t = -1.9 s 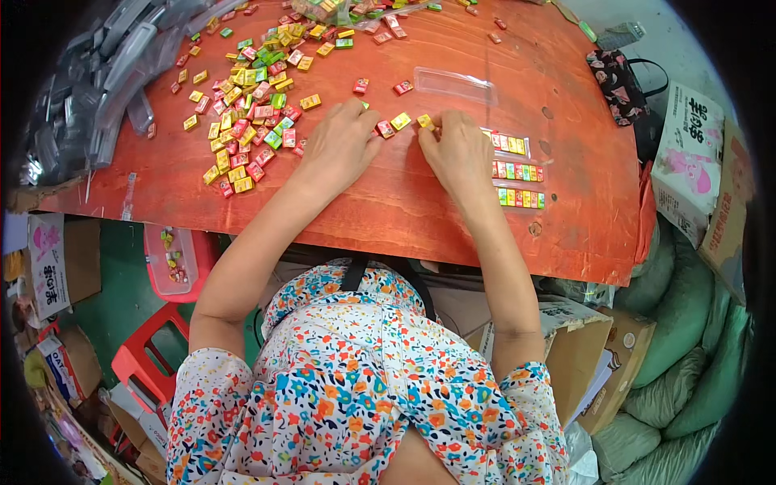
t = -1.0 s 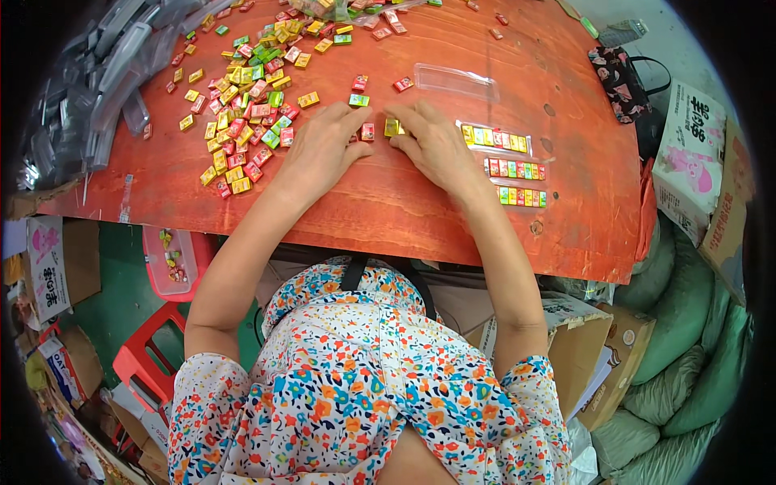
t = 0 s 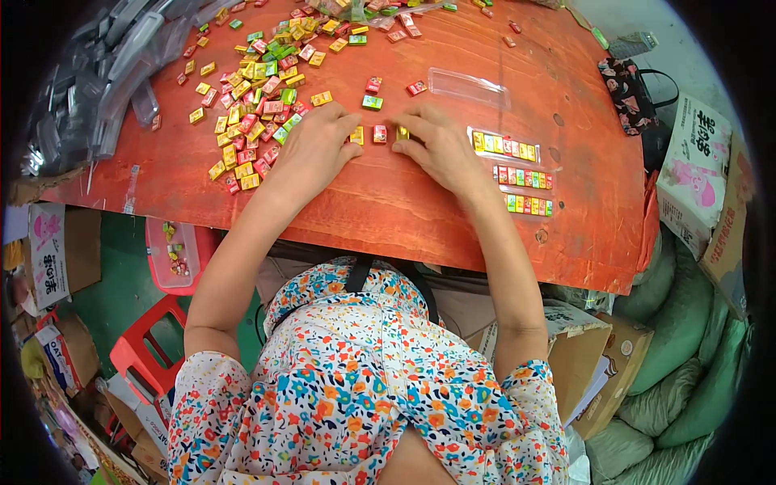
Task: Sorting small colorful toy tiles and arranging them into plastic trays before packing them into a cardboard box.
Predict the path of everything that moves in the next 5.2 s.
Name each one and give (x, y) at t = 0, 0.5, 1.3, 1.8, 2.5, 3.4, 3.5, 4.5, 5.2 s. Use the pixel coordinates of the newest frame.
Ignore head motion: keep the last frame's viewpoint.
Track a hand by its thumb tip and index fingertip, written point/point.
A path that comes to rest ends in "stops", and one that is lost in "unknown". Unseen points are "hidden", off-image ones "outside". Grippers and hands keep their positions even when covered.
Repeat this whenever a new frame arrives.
red toy tile: (380, 135) (380, 135) (380, 135) (380, 135) (380, 135) (380, 135) (380, 135) (380, 135) (401, 150)
yellow toy tile: (403, 132) (411, 146) stops
yellow toy tile: (356, 135) (383, 142) (383, 142) (383, 142) (383, 142) (383, 142) (383, 142) (383, 142) (384, 151)
green toy tile: (372, 103) (374, 102) (344, 126) (337, 113) (325, 142) (357, 149) (357, 148) (433, 83) (433, 83)
red toy tile: (417, 87) (414, 91) (422, 142) (422, 98) hidden hidden hidden hidden hidden
yellow toy tile: hidden hidden hidden hidden hidden (424, 140) (424, 139) (486, 98) (486, 98)
left hand: (356, 147)/(353, 120) (374, 145)/(371, 106) (341, 131)/(348, 111) (331, 122)/(342, 98) (319, 148)/(327, 126) (369, 167)/(366, 122) (371, 167)/(369, 122) (325, 129)/(321, 104) (376, 166)/(372, 143)
right hand: (396, 144)/(394, 117) (430, 99)/(413, 80) (426, 154)/(426, 123) (410, 107)/(412, 86) (340, 64)/(336, 55) (423, 152)/(420, 124) (424, 153)/(421, 123) (429, 151)/(428, 121) (408, 160)/(408, 138)

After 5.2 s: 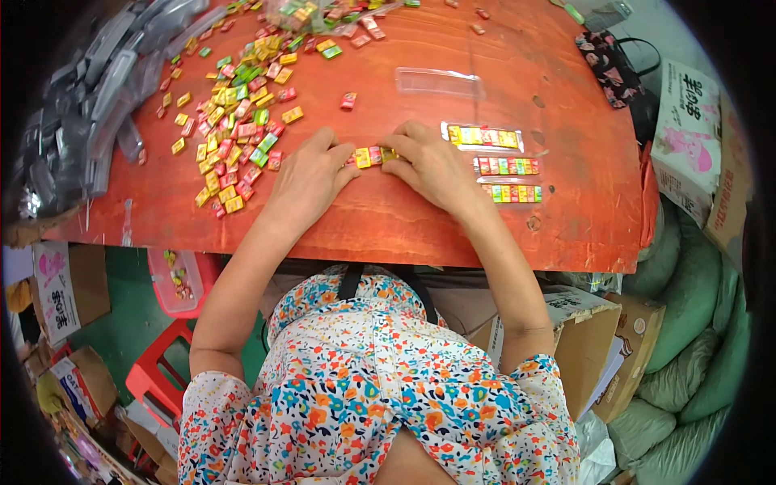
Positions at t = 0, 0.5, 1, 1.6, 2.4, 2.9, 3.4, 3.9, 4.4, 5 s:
clear plastic tray: (438, 82) (438, 82) (438, 85) (432, 80) (432, 80) (434, 84) (449, 81) (473, 130) (495, 144) (507, 157)
clear tray of mostly yellow tiles: (483, 137) (483, 137) (483, 137) (483, 137) (483, 137) (483, 137) (483, 137) (483, 137) (510, 157) (524, 173)
red toy tile: (375, 155) (449, 85) (442, 85) (442, 85) (442, 85) (442, 85) (452, 80) (475, 130) (494, 140) (503, 152)
yellow toy tile: (387, 154) (460, 86) (453, 87) (453, 87) (453, 87) (453, 87) (462, 82) (484, 131) (503, 141) (512, 151)
yellow toy tile: (363, 158) (439, 83) (431, 83) (431, 83) (431, 83) (431, 83) (440, 79) (465, 129) (483, 140) (492, 154)
red toy tile: (352, 159) (430, 83) (419, 82) (419, 82) (419, 82) (419, 82) (429, 79) (454, 128) (471, 140) (481, 156)
green toy tile: (407, 82) (407, 82) (407, 82) (407, 82) (407, 82) (407, 82) (418, 78) (442, 128) (460, 145) (470, 161)
yellow toy tile: (464, 89) (464, 89) (464, 89) (464, 89) (464, 89) (464, 89) (472, 84) (494, 131) (514, 141) (521, 150)
left hand: (356, 173)/(350, 151) (432, 89)/(424, 77) (401, 119)/(394, 80) (408, 118)/(410, 89) (417, 128)/(403, 86) (414, 129)/(400, 87) (415, 71)/(400, 65) (441, 130)/(428, 117) (464, 130)/(450, 121) (484, 155)/(463, 132)
right hand: (388, 163)/(385, 141) (459, 91)/(456, 74) (482, 97)/(479, 83) (469, 90)/(462, 74) (469, 81)/(468, 67) (476, 92)/(473, 82) (480, 80)/(487, 71) (506, 126)/(515, 112) (524, 136)/(530, 116) (533, 153)/(539, 136)

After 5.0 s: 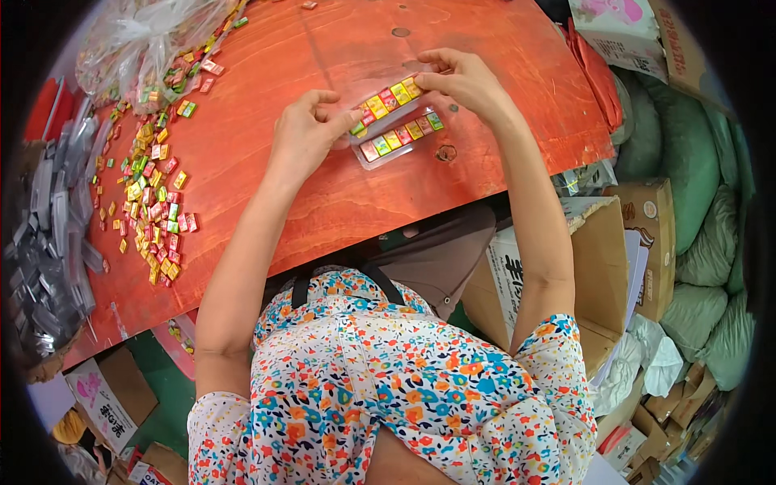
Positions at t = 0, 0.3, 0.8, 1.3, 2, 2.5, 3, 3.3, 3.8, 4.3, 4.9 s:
clear plastic tray: (387, 102) (395, 126) (414, 127) (568, 240) (523, 281) (520, 278) (522, 280) hidden hidden hidden hidden
clear tray of mostly yellow tiles: (388, 109) (399, 133) (425, 139) (566, 244) hidden hidden hidden hidden hidden hidden hidden
clear tray of mostly red tiles: (392, 116) (399, 140) (424, 146) (559, 245) hidden hidden hidden hidden hidden hidden hidden
clear tray of mixed-color tiles: (401, 137) (405, 147) (436, 157) (560, 249) hidden hidden hidden hidden hidden hidden hidden
left hand: (357, 114)/(336, 104) (357, 135)/(339, 126) (372, 128)/(370, 119) (512, 203)/(535, 170) (491, 217)/(506, 176) (490, 216)/(503, 175) (497, 217)/(507, 177) (499, 213)/(507, 186) (370, 247)/(365, 214) (209, 168)/(174, 146) (210, 169)/(210, 140)
right hand: (417, 82)/(422, 63) (425, 114)/(435, 111) (449, 128)/(446, 122) (587, 251)/(582, 240) (532, 288)/(529, 287) (520, 284)/(523, 269) (531, 282)/(531, 268) (589, 226)/(591, 216) (381, 155)/(379, 122) (386, 158)/(389, 122) (383, 166)/(388, 130)

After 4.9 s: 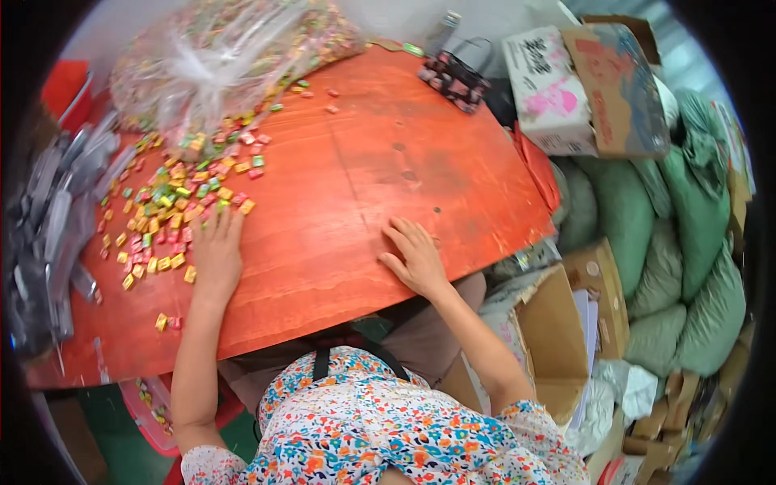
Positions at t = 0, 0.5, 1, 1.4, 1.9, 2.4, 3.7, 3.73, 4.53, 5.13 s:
large clear bag of tiles: (224, 63) (224, 63) (224, 63) (221, 51) (235, 82) (227, 69) (226, 67) (224, 70) (167, 85) (167, 85)
left hand: (229, 237)/(234, 209) (245, 245)/(242, 220) (252, 150)/(253, 134) (227, 95)/(227, 58) (246, 210)/(250, 168) (235, 196)/(233, 170) (242, 171)/(222, 138) (242, 165)/(223, 133) (161, 101)/(177, 100) (97, 161)/(95, 154)
right hand: (381, 256)/(386, 227) (389, 262)/(393, 233) (378, 231)/(375, 207) (219, 107)/(217, 96) (292, 38)/(293, 33) (264, 60)/(269, 55) (237, 109)/(239, 104) (238, 107)/(238, 103) (213, 177)/(208, 162) (211, 257)/(201, 246)

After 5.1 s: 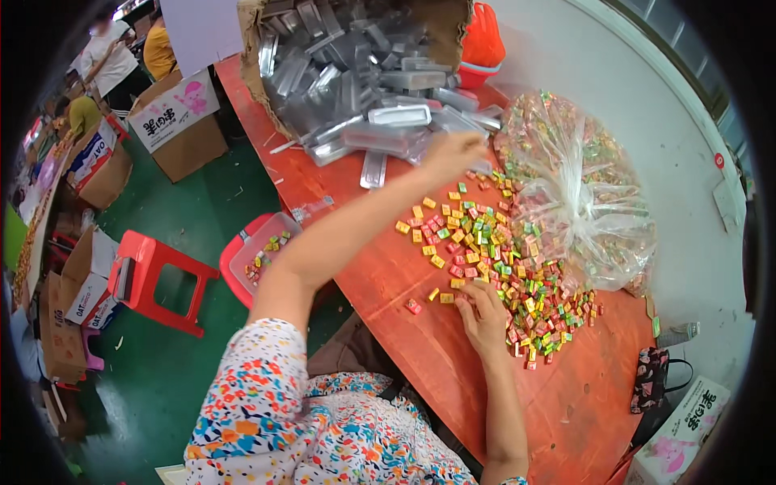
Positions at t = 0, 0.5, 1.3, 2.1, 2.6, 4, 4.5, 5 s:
stack of empty clear trays: (373, 169) (377, 174) (426, 201) (521, 374) (551, 385) (552, 370) (552, 364) (553, 372)
left hand: (482, 149)/(482, 141) (389, 157)/(362, 139) (421, 203)/(420, 202) (519, 384)/(527, 364) (555, 396)/(559, 378) (552, 384)/(557, 362) (553, 378)/(556, 354) (555, 385)/(560, 366)
right hand: (458, 299)/(465, 288) (425, 336)/(428, 327) (442, 330)/(449, 317) (503, 400)/(510, 392) (548, 404)/(541, 401) (550, 391)/(544, 393) (582, 372)/(589, 373) (550, 391)/(543, 394)

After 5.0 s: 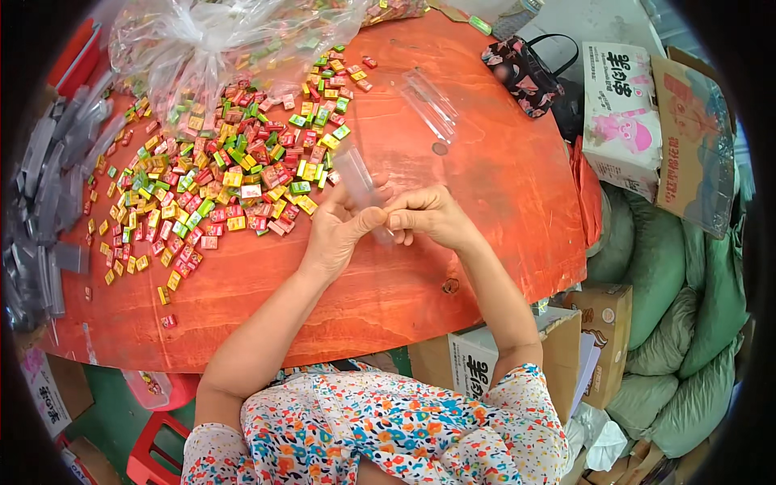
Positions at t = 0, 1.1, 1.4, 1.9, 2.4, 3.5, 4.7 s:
stack of empty clear trays: (363, 194) (341, 182) (355, 189) (339, 184) (370, 193) (351, 183) (350, 251)
empty clear plastic tray: hidden (389, 185) (411, 151) stops
empty clear plastic tray: hidden hidden hidden (381, 190) (406, 189) stops
empty clear plastic tray: hidden hidden hidden hidden hidden (402, 202) (394, 223)
left hand: (376, 209)/(369, 172) (364, 192)/(349, 163) (371, 199)/(357, 167) (365, 189)/(350, 163) (384, 212)/(378, 172) (377, 193)/(361, 157) (366, 273)/(356, 231)
right hand: (383, 216)/(381, 224) (412, 177)/(420, 176) (390, 211)/(393, 203) (414, 196)/(422, 205) (386, 232)/(385, 232) (398, 248)/(406, 234) (358, 308)/(364, 294)

